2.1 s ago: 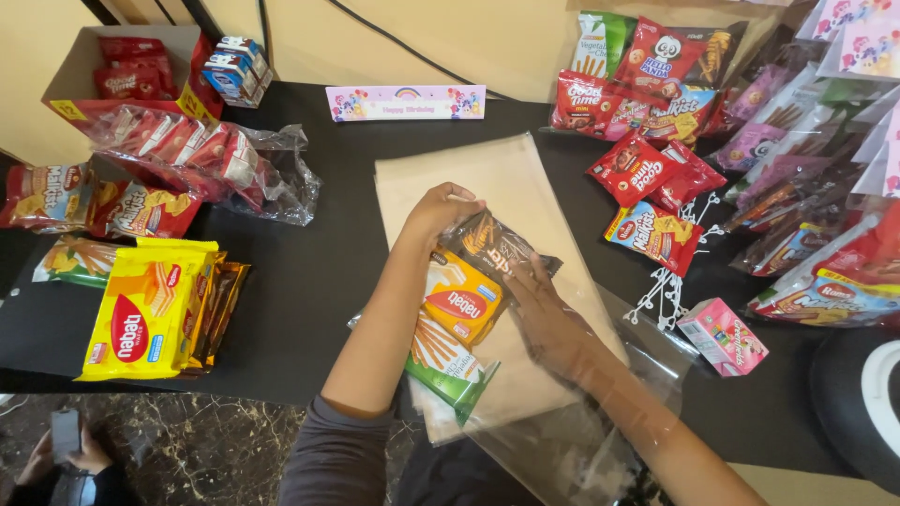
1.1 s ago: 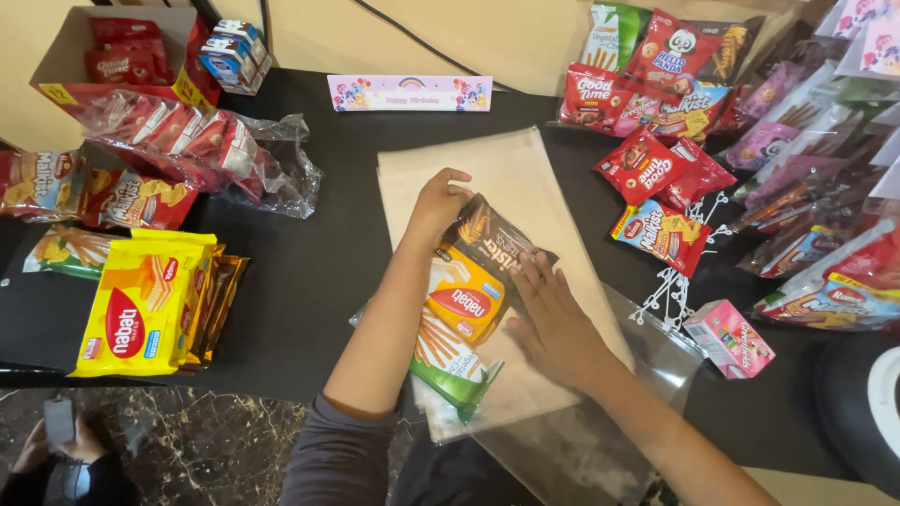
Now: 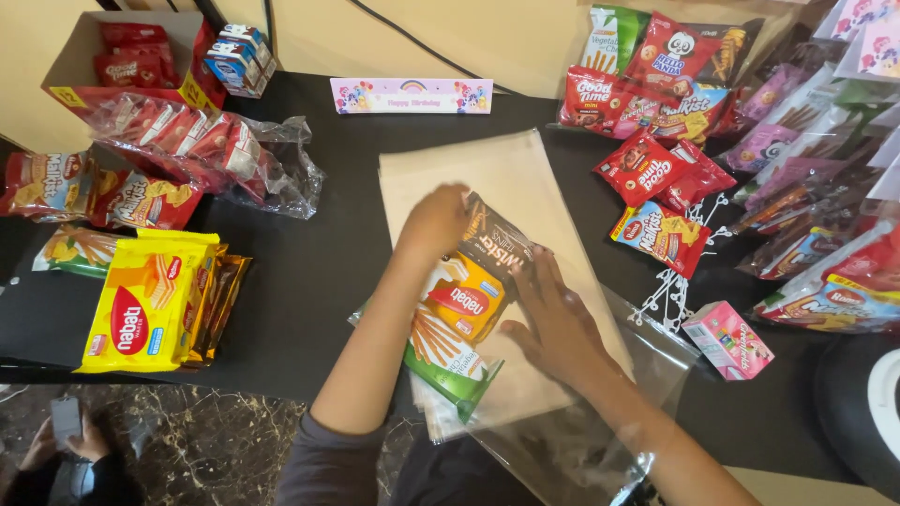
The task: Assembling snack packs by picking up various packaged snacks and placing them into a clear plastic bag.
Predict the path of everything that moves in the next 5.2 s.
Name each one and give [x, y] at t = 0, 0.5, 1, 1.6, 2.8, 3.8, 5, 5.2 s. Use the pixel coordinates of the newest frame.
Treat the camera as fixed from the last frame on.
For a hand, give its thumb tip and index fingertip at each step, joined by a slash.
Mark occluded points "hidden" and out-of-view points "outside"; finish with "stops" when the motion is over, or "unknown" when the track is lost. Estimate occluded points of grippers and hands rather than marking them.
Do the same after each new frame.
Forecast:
clear plastic bag: [527, 354] [528, 358] [514, 349] [511, 350] [497, 330] [492, 325] [486, 334] [485, 329]
brown Twister snack pack: [499, 242] [502, 241] [503, 235] [502, 234] [501, 219] [495, 226] stops
orange Nabati wafer pack: [463, 295] [468, 301] [462, 293] [465, 294] [453, 265] [434, 265] stops
green vegetable stick pack: [444, 353] [437, 349] [421, 328] [421, 329] [404, 294] stops
pink milk carton: [727, 340] [727, 340] [727, 340] [727, 340] [727, 340] [712, 369] [490, 324] [484, 317]
left hand: [462, 209]/[467, 195] [501, 256]/[467, 220] [497, 250]/[474, 209] [498, 252]/[477, 210] [489, 230]/[479, 186] [530, 437]/[518, 440] [541, 444]/[538, 439] [543, 449]/[549, 437]
right hand: [501, 326]/[515, 269] [496, 320]/[512, 264] [490, 326]/[505, 273] [485, 336]/[502, 283] [512, 396]/[516, 341] [695, 384]/[744, 352] [482, 366]/[503, 310] [477, 355]/[488, 309]

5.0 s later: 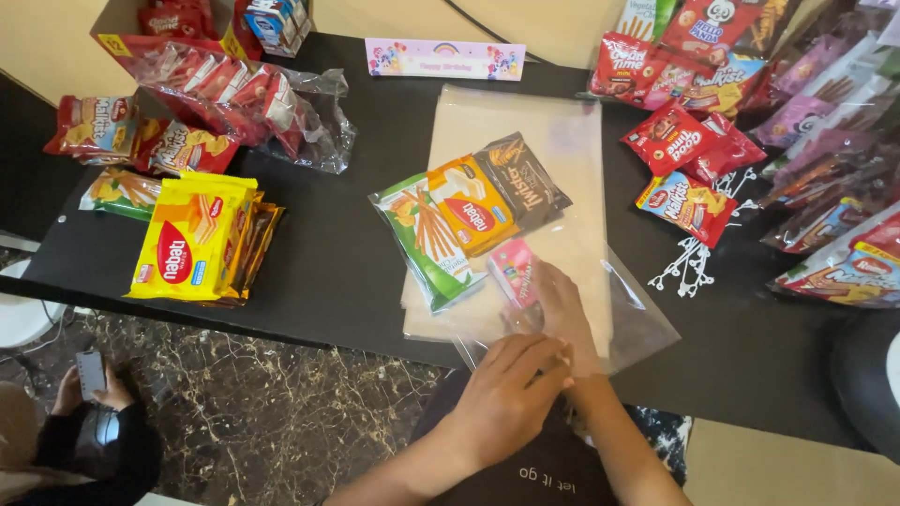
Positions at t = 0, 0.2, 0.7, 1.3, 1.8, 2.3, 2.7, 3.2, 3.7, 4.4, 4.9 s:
pink milk carton: [516, 273] [510, 266] [512, 262] [502, 230] [496, 214] [479, 193] [471, 186] stops
left hand: [566, 372]/[564, 367] [568, 378]/[574, 368] [574, 378]/[576, 370] [578, 375]/[582, 368] [579, 371]/[585, 365] [576, 376]/[579, 372] [577, 373]/[574, 373] [598, 410]/[584, 373] [555, 395]/[585, 373] [548, 402]/[581, 386] [542, 406]/[584, 401]
right hand: [506, 313]/[530, 259] [502, 302]/[516, 256] [511, 304]/[519, 259] [502, 269]/[515, 232] [504, 269]/[505, 257] [495, 255]/[487, 230] [483, 220]/[479, 216] [507, 288]/[497, 241] [561, 312]/[564, 265] [505, 270]/[521, 224] [625, 414]/[599, 383]

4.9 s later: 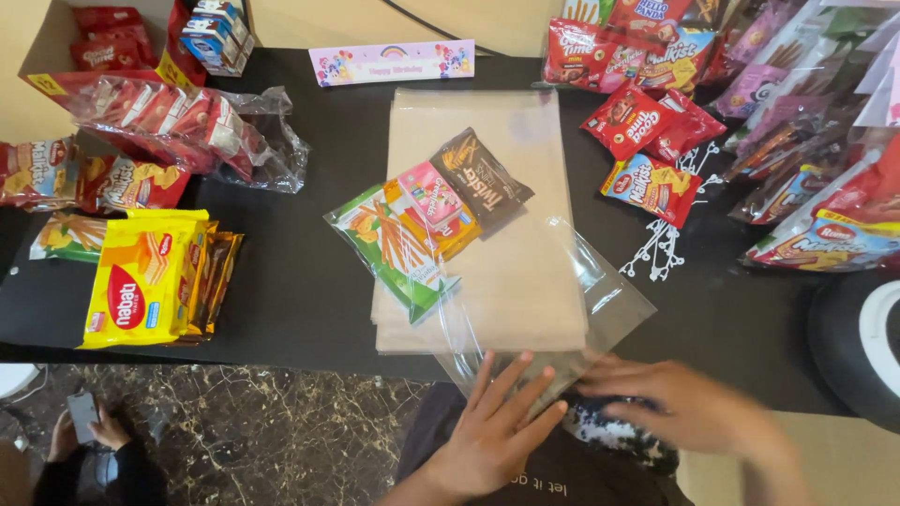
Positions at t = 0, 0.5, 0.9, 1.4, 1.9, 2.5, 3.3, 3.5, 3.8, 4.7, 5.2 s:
red and blue Malkist cracker pack: [651, 187] [649, 188] [675, 266] [569, 355] [506, 238] [507, 227] [513, 272] [515, 287] [507, 298] [485, 239] [493, 217]
left hand: [521, 413]/[560, 404] [523, 413]/[545, 408] [506, 415]/[552, 386] [513, 421]/[560, 388] [519, 418]/[567, 388] [519, 416]/[569, 387] [523, 412]/[572, 384] [527, 412]/[572, 384] [534, 410]/[576, 384] stops
right hand: [607, 410]/[579, 381] [656, 225]/[678, 171] [715, 316]/[720, 256] [599, 376]/[606, 349] [525, 264]/[542, 239] [513, 262]/[537, 235] [512, 296]/[534, 269] [523, 295]/[562, 263] [522, 284]/[540, 264] [487, 253]/[511, 207] [514, 226]/[526, 200]

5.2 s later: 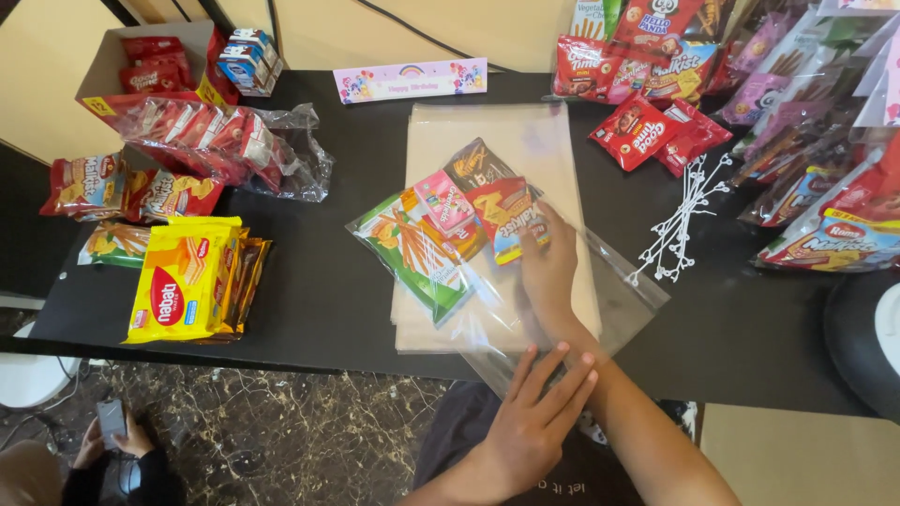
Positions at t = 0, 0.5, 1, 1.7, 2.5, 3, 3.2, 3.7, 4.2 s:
red and blue Malkist cracker pack: [508, 219] [504, 216] [495, 211] [492, 205] [489, 186] [485, 176] [486, 175] [485, 170] [503, 161]
left hand: [552, 400]/[592, 375] [560, 401]/[594, 376] [565, 402]/[595, 377] [569, 403]/[598, 378] [579, 400]/[603, 378] [577, 396]/[601, 372] [581, 395]/[603, 373] stops
right hand: [527, 230]/[539, 205] [535, 224]/[532, 202] [490, 265]/[532, 204] [485, 244]/[495, 198] [481, 238]/[475, 198] [479, 225]/[479, 180] [487, 234]/[478, 197] [481, 228]/[476, 182] [500, 253]/[450, 241]

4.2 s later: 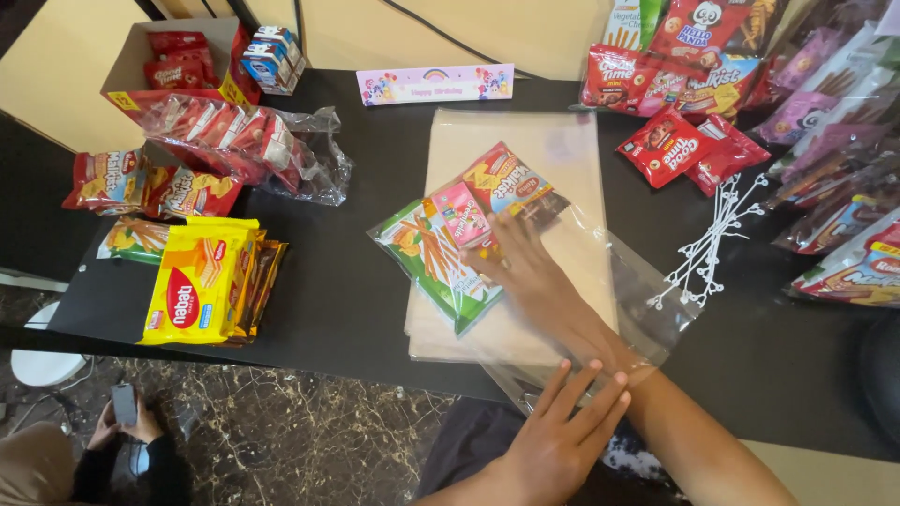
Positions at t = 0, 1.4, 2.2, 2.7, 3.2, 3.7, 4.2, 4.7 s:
clear plastic bag: [529, 288] [537, 286] [539, 277] [541, 274] [541, 278] [537, 288] stops
red Hello Panda pack: [727, 153] [727, 153] [727, 153] [723, 146] [734, 165] [755, 282] [720, 357] [670, 412]
left hand: [603, 424]/[624, 401] [602, 421]/[624, 399] [579, 437]/[614, 407] [597, 443]/[609, 421] [617, 459]/[628, 423] [587, 434]/[615, 416] [591, 416]/[610, 400] [585, 417]/[593, 400]
right hand: [517, 267]/[466, 253] [512, 252]/[475, 220] [626, 443]/[592, 396] [717, 161]/[757, 126] [719, 185]/[768, 153] [772, 288]/[769, 292] [732, 376]/[789, 345] [704, 426]/[703, 418]

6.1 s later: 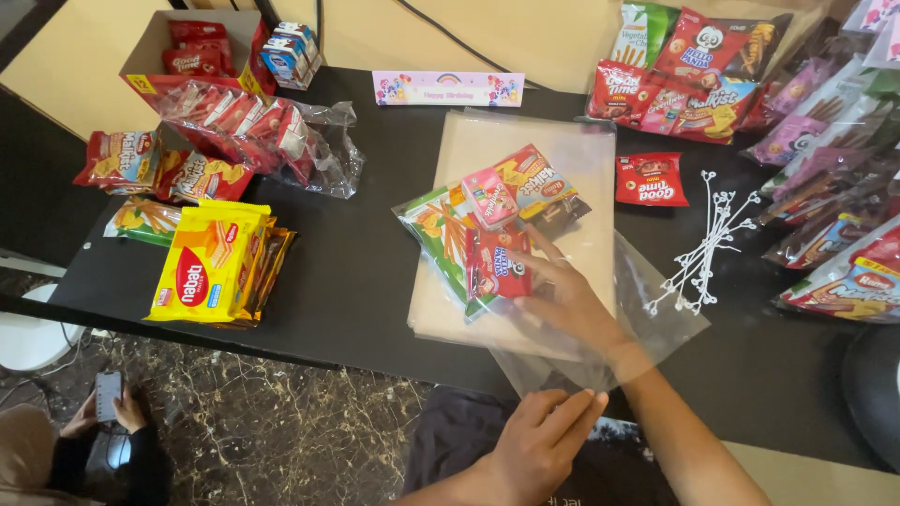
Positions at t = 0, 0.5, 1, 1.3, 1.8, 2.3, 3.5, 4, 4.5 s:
red Hello Panda pack: [498, 263] [492, 256] [485, 257] [484, 261] [477, 257] [467, 245] [459, 234] [454, 230] [445, 216]
left hand: [576, 422]/[601, 399] [578, 425]/[606, 401] [581, 426]/[607, 401] [582, 424]/[605, 401] [584, 425]/[606, 402] [590, 429]/[610, 406] [425, 231]/[409, 218] [439, 236]/[408, 214] [441, 237]/[408, 216]
right hand: [516, 298]/[506, 255] [492, 289]/[506, 238] [475, 285]/[506, 240] [499, 306]/[511, 246] [497, 308]/[479, 281] [473, 288]/[459, 255] [468, 289]/[468, 265] [468, 277]/[453, 246] [453, 264]/[445, 225]

